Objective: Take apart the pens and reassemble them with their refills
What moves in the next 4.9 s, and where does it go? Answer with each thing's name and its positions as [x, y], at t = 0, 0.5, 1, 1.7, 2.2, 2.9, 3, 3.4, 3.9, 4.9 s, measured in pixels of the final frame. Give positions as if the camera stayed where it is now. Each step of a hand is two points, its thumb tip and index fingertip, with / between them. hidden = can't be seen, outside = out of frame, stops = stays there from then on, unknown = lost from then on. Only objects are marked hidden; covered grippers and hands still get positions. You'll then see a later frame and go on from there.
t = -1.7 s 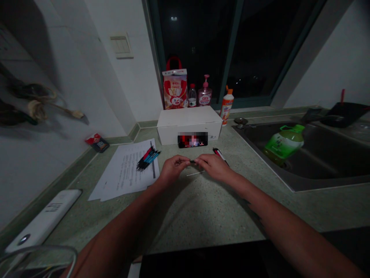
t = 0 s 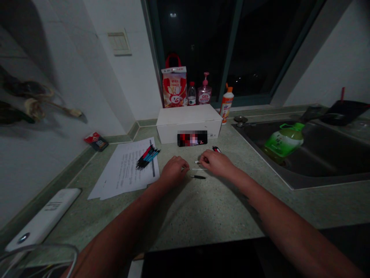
white pen barrel with black clip: [198, 162] [196, 162] [199, 162] [197, 160] [202, 151] [194, 158] [190, 159] [199, 148] [198, 152] [196, 161]
black pen grip section: [199, 177] [199, 177] [199, 177] [199, 177] [199, 177] [199, 177] [199, 177] [199, 176] [180, 152] [188, 161]
thin white pen refill: [196, 169] [196, 169] [196, 169] [196, 169] [195, 166] [189, 159] [186, 159] hidden hidden hidden
left hand: [187, 168]/[188, 169] [191, 167]/[191, 165] [195, 166]/[196, 168] [189, 159]/[189, 159] [187, 165]/[187, 166] [185, 160]/[185, 161] [187, 159]/[187, 154] [198, 180]/[200, 177] [180, 154]/[180, 153] [187, 162]/[189, 161]
right hand: [201, 161]/[201, 163] [197, 165]/[197, 166] [202, 162]/[201, 162] [199, 162]/[198, 161] [202, 153]/[200, 152] [201, 161]/[191, 158] [202, 162]/[189, 157] [207, 153]/[197, 148] [205, 155]/[195, 151] [197, 162]/[191, 160]

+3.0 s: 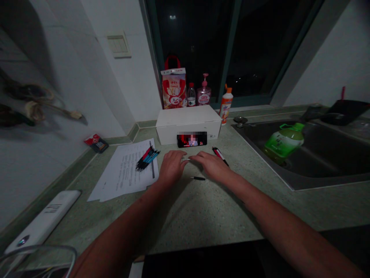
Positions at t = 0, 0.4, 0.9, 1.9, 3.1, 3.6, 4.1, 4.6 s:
white pen barrel with black clip: [190, 160] [199, 150] [198, 153] [196, 162] stops
black pen grip section: [198, 178] [199, 177] [179, 153] [188, 162] [188, 160] [188, 160] stops
left hand: [186, 160]/[186, 156] [198, 181]/[200, 178] [179, 156]/[179, 154] [187, 164]/[188, 163] [187, 161]/[185, 158] [186, 160]/[185, 160] stops
right hand: [202, 163]/[189, 158] [207, 154]/[197, 149] [204, 156]/[194, 152] [197, 163]/[191, 161] [196, 162]/[188, 160] stops

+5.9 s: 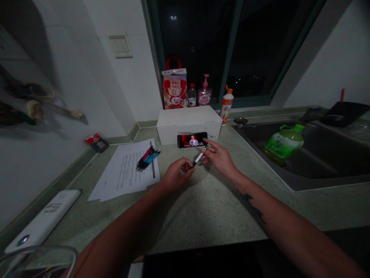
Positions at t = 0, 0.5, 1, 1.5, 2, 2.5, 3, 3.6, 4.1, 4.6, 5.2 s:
white pen barrel with black clip: [201, 155] [201, 157] [202, 157] [216, 141] [223, 151] [222, 151] [220, 151] stops
blue pen barrel with black clip: [153, 157] [153, 157] [153, 157] [153, 157] [153, 157] [153, 157] [153, 157] [167, 157] [195, 158] stops
left hand: [193, 170]/[191, 169] [192, 172]/[191, 170] [192, 172]/[191, 170] [190, 166]/[191, 163] [187, 162]/[187, 160] [185, 162]/[186, 160] [183, 160]/[184, 158] [166, 160]/[166, 160] [183, 163]/[185, 160] [180, 155]/[183, 157] [185, 160]/[186, 166]
right hand: [201, 150]/[200, 141] [199, 152]/[197, 143] [199, 153]/[196, 143] [213, 145]/[211, 138] [219, 152]/[224, 150] [223, 152]/[226, 152] [216, 154]/[222, 151] [215, 151]/[217, 149] [201, 159]/[197, 158] stops

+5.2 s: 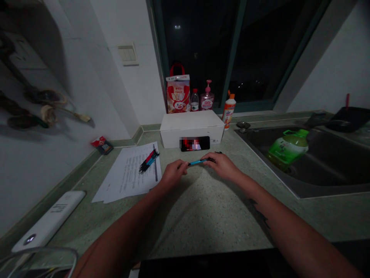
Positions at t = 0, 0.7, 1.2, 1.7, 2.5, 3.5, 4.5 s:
blue pen barrel with black clip: [198, 162] [200, 166] [198, 168] [199, 168] [199, 171] [200, 166] [200, 166]
thin white pen refill: hidden hidden hidden [194, 168] [190, 162] [194, 165] [201, 161]
left hand: [188, 163]/[188, 169] [193, 170]/[193, 168] [193, 170]/[194, 168] [192, 169]/[193, 168] [185, 165]/[187, 165] [189, 168]/[190, 167] [188, 168]/[189, 168]
right hand: [204, 162]/[201, 161] [199, 168]/[197, 168] [198, 169]/[197, 171] [198, 169]/[196, 169] [201, 171]/[197, 172] [201, 164]/[199, 161] [213, 160]/[211, 162]

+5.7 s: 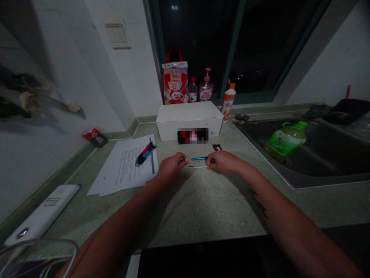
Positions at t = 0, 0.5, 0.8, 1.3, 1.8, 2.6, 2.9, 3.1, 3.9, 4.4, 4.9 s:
black pen grip section: [182, 161] [188, 162] [192, 159] [193, 159] [193, 159] [195, 177] [195, 160] stops
left hand: [187, 163]/[185, 158] [196, 167]/[197, 158] [189, 159]/[189, 159] [188, 158]/[188, 158] [189, 159]/[189, 159] [183, 165]/[184, 165] [190, 162]/[189, 160] stops
right hand: [210, 167]/[209, 168] [192, 168]/[191, 168] [198, 156]/[198, 161] [196, 156]/[199, 163] [194, 159]/[193, 161] [198, 178]/[196, 175] [197, 163]/[197, 161] [197, 162]/[197, 160] [195, 160]/[193, 158] stops

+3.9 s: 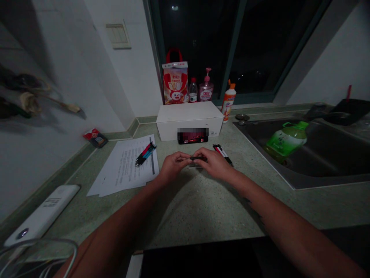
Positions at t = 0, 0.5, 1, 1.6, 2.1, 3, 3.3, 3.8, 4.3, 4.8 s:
black pen grip section: [194, 158] [193, 159] [194, 159] [194, 159] [198, 175] stops
left hand: [192, 161]/[189, 158] [190, 161]/[189, 158] [190, 160]/[189, 158] [189, 160]/[189, 158] [193, 176]/[195, 175] [187, 166]/[188, 169] [192, 164]/[193, 164] [196, 165]/[195, 164] [189, 159]/[189, 160] [189, 159]/[190, 159]
right hand: [195, 161]/[193, 159] [195, 160]/[193, 161] [195, 162]/[194, 158] [194, 163]/[194, 158] [201, 166]/[202, 167] [202, 166]/[202, 168] [200, 160]/[199, 158] [201, 161]/[200, 160] [203, 161]/[201, 159] [199, 163]/[198, 161]

